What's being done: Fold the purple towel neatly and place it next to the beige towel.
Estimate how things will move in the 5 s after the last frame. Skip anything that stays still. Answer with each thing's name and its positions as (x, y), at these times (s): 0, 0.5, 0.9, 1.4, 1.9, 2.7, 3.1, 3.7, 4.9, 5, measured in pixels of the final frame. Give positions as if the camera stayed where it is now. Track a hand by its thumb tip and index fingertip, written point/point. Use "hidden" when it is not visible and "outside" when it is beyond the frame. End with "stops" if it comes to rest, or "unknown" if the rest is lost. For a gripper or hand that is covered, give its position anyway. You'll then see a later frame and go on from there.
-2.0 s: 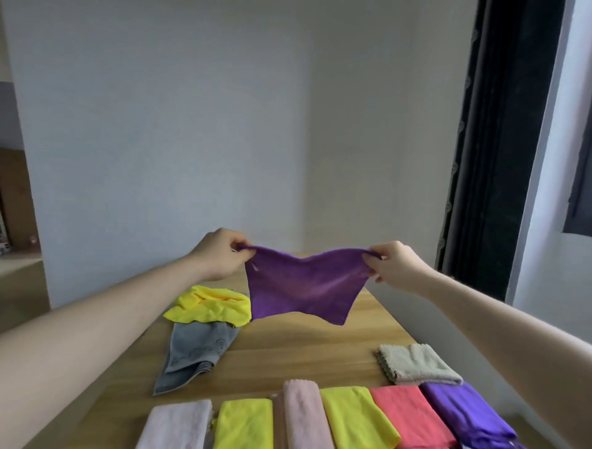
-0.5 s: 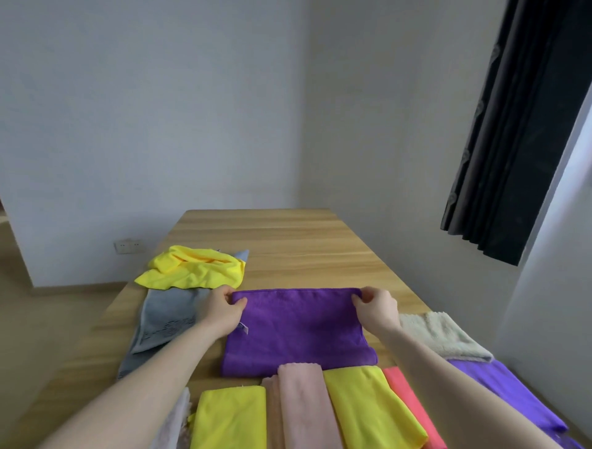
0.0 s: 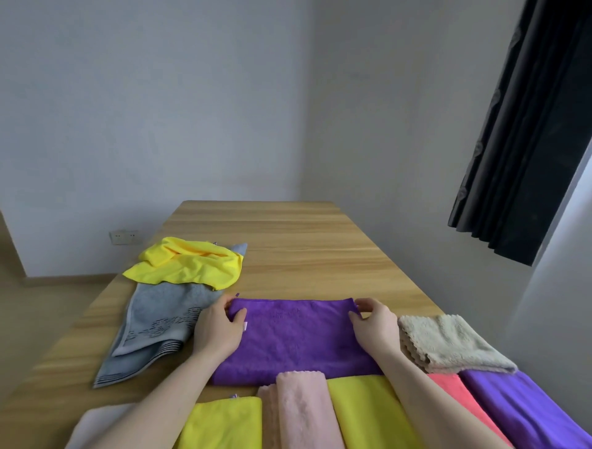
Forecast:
purple towel: (296, 339) (293, 339) (293, 339) (298, 336) (301, 324) (304, 330) (302, 329) (306, 331) (308, 335) (306, 337)
left hand: (244, 308)/(236, 297) (238, 314)/(229, 295) (239, 323)/(240, 325) (238, 316)/(239, 298) (239, 305)/(244, 299) (275, 328)/(282, 309) (281, 329)/(283, 307) (290, 340)/(301, 323) (283, 333)/(273, 319) (285, 334)/(276, 321)
right hand: (352, 313)/(354, 303) (352, 319)/(355, 299) (347, 313)/(343, 309) (359, 306)/(353, 301) (373, 313)/(360, 300) (362, 308)/(344, 303) (328, 326)/(326, 304) (347, 327)/(354, 306) (337, 300)/(343, 283) (324, 309)/(327, 292)

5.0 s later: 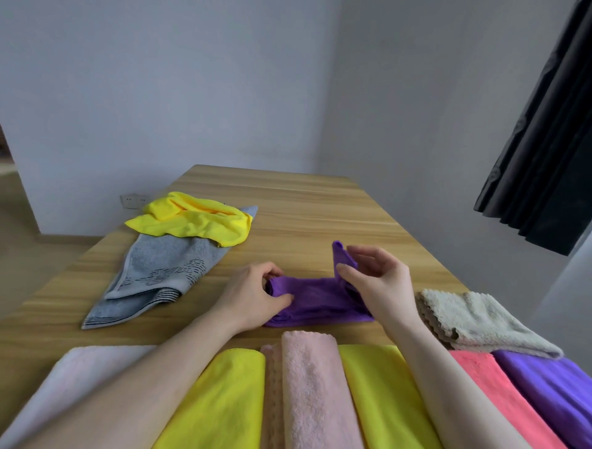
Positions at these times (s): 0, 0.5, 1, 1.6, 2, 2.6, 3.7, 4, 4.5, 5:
purple towel: (316, 299) (305, 297) (321, 295) (305, 298) (301, 302) (301, 288) (326, 296) (330, 293) (368, 288) (399, 295)
left hand: (293, 295)/(283, 281) (290, 296)/(284, 271) (293, 290)/(311, 289) (274, 278)/(277, 289) (290, 283)/(280, 272) (280, 273)/(269, 275) (309, 309)/(316, 301) (288, 303)/(304, 300) (287, 298)/(292, 285) (290, 298)/(295, 284)
right hand: (340, 270)/(345, 251) (318, 278)/(315, 264) (352, 287)/(339, 265) (322, 295)/(315, 279) (310, 309)/(306, 283) (327, 285)/(343, 260) (338, 292)/(328, 267) (324, 304)/(320, 272) (339, 307)/(333, 276) (363, 305)/(362, 301)

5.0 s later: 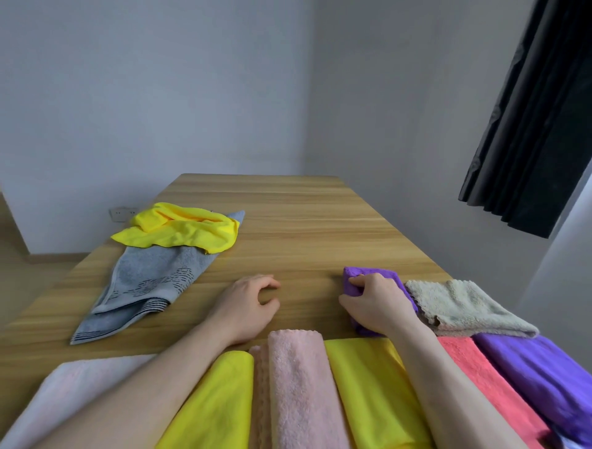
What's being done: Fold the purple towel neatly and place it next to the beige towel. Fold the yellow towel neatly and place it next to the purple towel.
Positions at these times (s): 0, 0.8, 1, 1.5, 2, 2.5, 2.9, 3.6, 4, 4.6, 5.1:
purple towel: (379, 287) (385, 307) stops
yellow towel: (179, 228) (179, 228) (176, 225) (187, 185) (210, 195) (196, 298) hidden hidden hidden (376, 250) (563, 125)
left hand: (275, 298)/(280, 284) (228, 261)/(223, 253) (217, 257)/(207, 262) (187, 153)/(189, 128) (184, 20)/outside unknown
right hand: (346, 300)/(346, 296) (319, 298)/(314, 274) (319, 298)/(314, 275) (330, 288)/(320, 275) (292, 250)/(307, 207) unknown

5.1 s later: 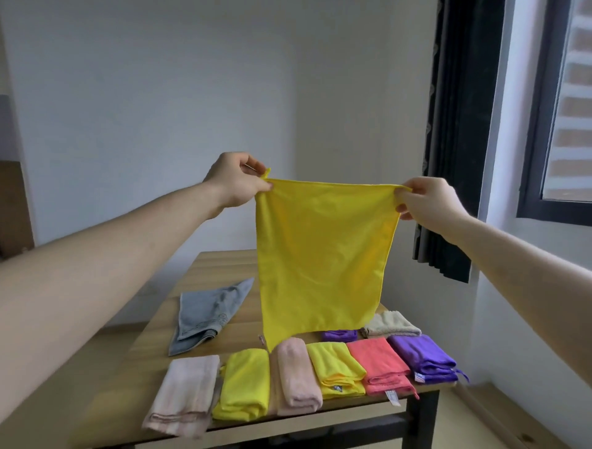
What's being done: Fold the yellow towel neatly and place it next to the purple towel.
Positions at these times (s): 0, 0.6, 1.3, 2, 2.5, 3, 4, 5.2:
yellow towel: (324, 257) (331, 409) (319, 394) (314, 399) (315, 398) (315, 373) (320, 370) (320, 380)
left hand: (273, 185)/(267, 174) (272, 393)/(259, 392) (262, 347)/(259, 354) (262, 355)/(261, 359) (275, 373)/(272, 366) (274, 352)/(268, 346) (266, 345)/(267, 342) (344, 415)/(336, 365)
right hand: (402, 193)/(395, 197) (406, 355)/(408, 367) (372, 337)/(374, 344) (365, 354)/(368, 352) (367, 353)/(364, 349) (382, 325)/(371, 325) (383, 341)/(371, 340) (354, 381)/(357, 353)

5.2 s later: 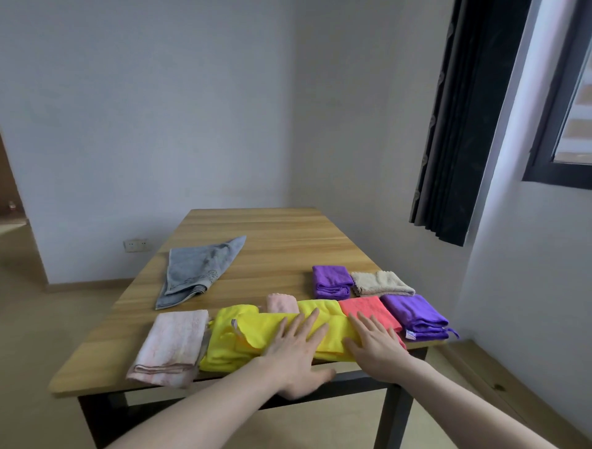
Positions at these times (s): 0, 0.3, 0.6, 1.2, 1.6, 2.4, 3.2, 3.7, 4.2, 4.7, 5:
yellow towel: (310, 334) (310, 337) (304, 337) (301, 339) (304, 337) (281, 331) (271, 332) (260, 338) (271, 331) (286, 312) (296, 296)
left hand: (333, 367)/(327, 320) (320, 364)/(314, 324) (275, 321)/(264, 305) (244, 327)/(238, 316) (244, 328)/(239, 317) (243, 326)/(240, 314) (228, 318)/(243, 325) (247, 326)/(242, 318) (254, 315)/(249, 316) (291, 272)/(291, 270) (281, 261)/(280, 266)
right hand: (345, 335)/(349, 309) (343, 339)/(349, 311) (343, 339)/(350, 313) (356, 327)/(360, 312) (356, 319)/(364, 320) (280, 293)/(286, 296) (275, 314)/(271, 303) (270, 338)/(267, 329) (280, 321)/(279, 306) (295, 299)/(292, 297) (305, 281)/(305, 281)

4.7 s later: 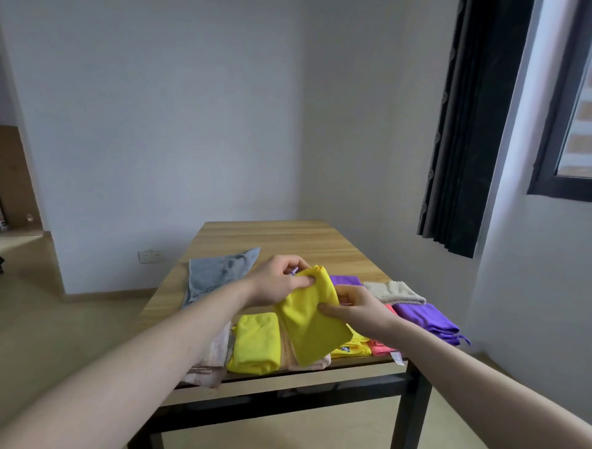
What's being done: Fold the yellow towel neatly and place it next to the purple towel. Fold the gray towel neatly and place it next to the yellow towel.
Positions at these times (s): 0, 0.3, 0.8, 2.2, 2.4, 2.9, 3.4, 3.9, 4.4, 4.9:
yellow towel: (311, 315) (319, 300) (310, 296) (308, 281) stops
gray towel: (216, 274) (216, 274) (216, 274) (216, 274) (216, 274) (216, 274) (216, 274) (220, 276) (227, 257) (244, 253)
left hand: (316, 278)/(314, 277) (307, 268)/(303, 273) (295, 286)/(280, 281) (297, 294)/(302, 282) (302, 295)/(307, 286) (305, 293)/(311, 288) (223, 286)/(228, 284) (203, 295)/(214, 296) (220, 231)/(229, 229) (231, 171)/(248, 173)
right hand: (319, 303)/(316, 301) (327, 287)/(326, 287) (317, 288)/(323, 287) (318, 290)/(317, 276) (318, 293)/(314, 281) (318, 297)/(312, 290) (311, 295)/(309, 291) (309, 296)/(307, 291) (310, 297)/(308, 292) (286, 232)/(289, 231)

